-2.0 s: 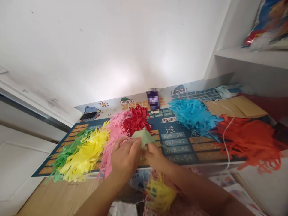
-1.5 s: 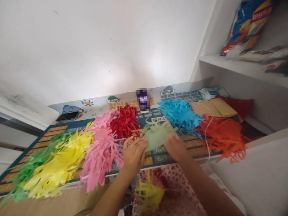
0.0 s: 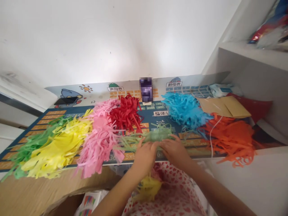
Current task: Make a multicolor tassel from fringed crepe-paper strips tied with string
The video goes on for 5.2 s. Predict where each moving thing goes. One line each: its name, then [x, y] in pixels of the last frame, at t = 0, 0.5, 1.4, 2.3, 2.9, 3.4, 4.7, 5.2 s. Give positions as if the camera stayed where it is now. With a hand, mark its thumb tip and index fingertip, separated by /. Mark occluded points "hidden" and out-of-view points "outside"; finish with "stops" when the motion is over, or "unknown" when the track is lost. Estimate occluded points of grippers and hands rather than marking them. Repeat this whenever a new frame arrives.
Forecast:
left hand: [155, 150]/[160, 145] [152, 135]/[151, 136] [153, 131]/[149, 132] [154, 141]/[153, 139] [151, 137]/[151, 139] [148, 139]/[149, 140] [154, 140]/[151, 139] [150, 140]/[151, 140]
right hand: [163, 147]/[158, 145] [166, 134]/[168, 137] [166, 133]/[169, 135] [169, 141]/[170, 142] [161, 137]/[161, 139] [166, 135]/[167, 137] [163, 136]/[163, 139] [159, 137]/[159, 140]

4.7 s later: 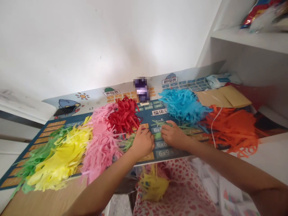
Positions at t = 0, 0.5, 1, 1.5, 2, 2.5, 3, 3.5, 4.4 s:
left hand: [154, 141]/[152, 141] [151, 142]/[152, 142] [148, 141]/[148, 143] [148, 140]/[147, 142] [154, 143]/[155, 142] [155, 139]/[153, 141] [150, 143]/[150, 145] [149, 142]/[148, 144] [157, 141]/[156, 143]
right hand: [163, 136]/[164, 139] [159, 138]/[160, 140] [167, 136]/[169, 137] [166, 134]/[169, 135] [165, 136]/[164, 138] [158, 138]/[160, 139] [166, 137]/[169, 137] [167, 136]/[169, 137] [159, 139]/[162, 141]

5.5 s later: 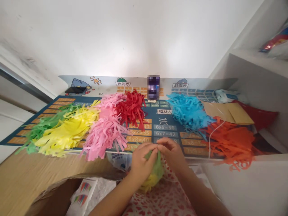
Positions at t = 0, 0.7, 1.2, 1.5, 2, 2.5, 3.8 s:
light green fringed crepe-paper strip: [156, 163] [151, 164] [149, 160] [150, 158] [155, 157] [156, 156] [156, 161]
left hand: [156, 149]/[160, 149] [150, 140]/[149, 146] [153, 140]/[151, 146] [151, 139]/[150, 142] [155, 146]/[158, 147] [156, 150]/[157, 144] [160, 145]/[158, 148]
right hand: [157, 147]/[158, 144] [170, 104]/[170, 105] [168, 103]/[167, 105] [157, 131]/[156, 133] [161, 146]/[159, 145] [161, 148]/[159, 146] [163, 147]/[161, 147]

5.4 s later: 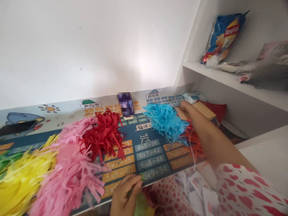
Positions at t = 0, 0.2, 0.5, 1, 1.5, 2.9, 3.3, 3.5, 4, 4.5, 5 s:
light green fringed crepe-paper strip: [141, 201] [140, 201] [144, 201] [141, 201] [141, 202] [142, 192] [124, 206] [126, 202] [125, 197] [130, 196] [148, 210]
orange fringed crepe-paper strip: hidden hidden hidden hidden hidden hidden hidden hidden [207, 129] [209, 129] [169, 124]
white string: hidden [191, 139] [183, 139] [174, 152] [175, 151] hidden hidden hidden [182, 137] stops
yellow and multicolor tassel bunch: outside outside outside outside outside outside outside [138, 195] [142, 202] [145, 209] outside
left hand: [141, 184]/[142, 181] [140, 180]/[141, 177] [135, 180]/[133, 179] [133, 185]/[132, 185] [137, 182]/[136, 183] [147, 198]/[146, 186] [154, 210]/[155, 214] [154, 211]/[155, 215] [159, 205]/[163, 201] [160, 208]/[166, 205] [148, 202]/[155, 197]

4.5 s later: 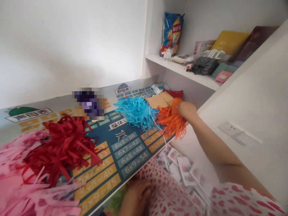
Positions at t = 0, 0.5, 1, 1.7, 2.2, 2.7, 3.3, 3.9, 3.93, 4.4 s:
light green fringed crepe-paper strip: [117, 199] [136, 200] [127, 211] stops
orange fringed crepe-paper strip: [173, 112] [140, 114] [115, 165] [120, 164] [112, 178] [118, 178] [118, 171] [119, 168] stops
yellow and multicolor tassel bunch: [135, 201] [141, 205] outside stops
left hand: [147, 191]/[152, 186] [133, 192]/[139, 184] [107, 176]/[109, 172] [117, 180]/[114, 177] [113, 197]/[118, 193] [112, 196]/[118, 190] [113, 186]/[115, 183] [110, 169]/[107, 175] stops
right hand: [177, 107]/[181, 108] [142, 129]/[142, 129] [125, 161]/[122, 158] [136, 154]/[131, 154] [121, 163]/[118, 154] unknown

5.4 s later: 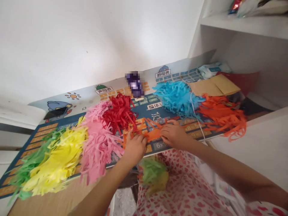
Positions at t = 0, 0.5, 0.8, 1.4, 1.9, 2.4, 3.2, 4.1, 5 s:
left hand: [145, 144]/[147, 141] [143, 142]/[145, 142] [143, 139]/[142, 141] [141, 139]/[140, 143] [141, 142]/[140, 146] [141, 142]/[141, 137] [145, 148]/[148, 147] [144, 141]/[142, 142] [146, 142]/[147, 142]

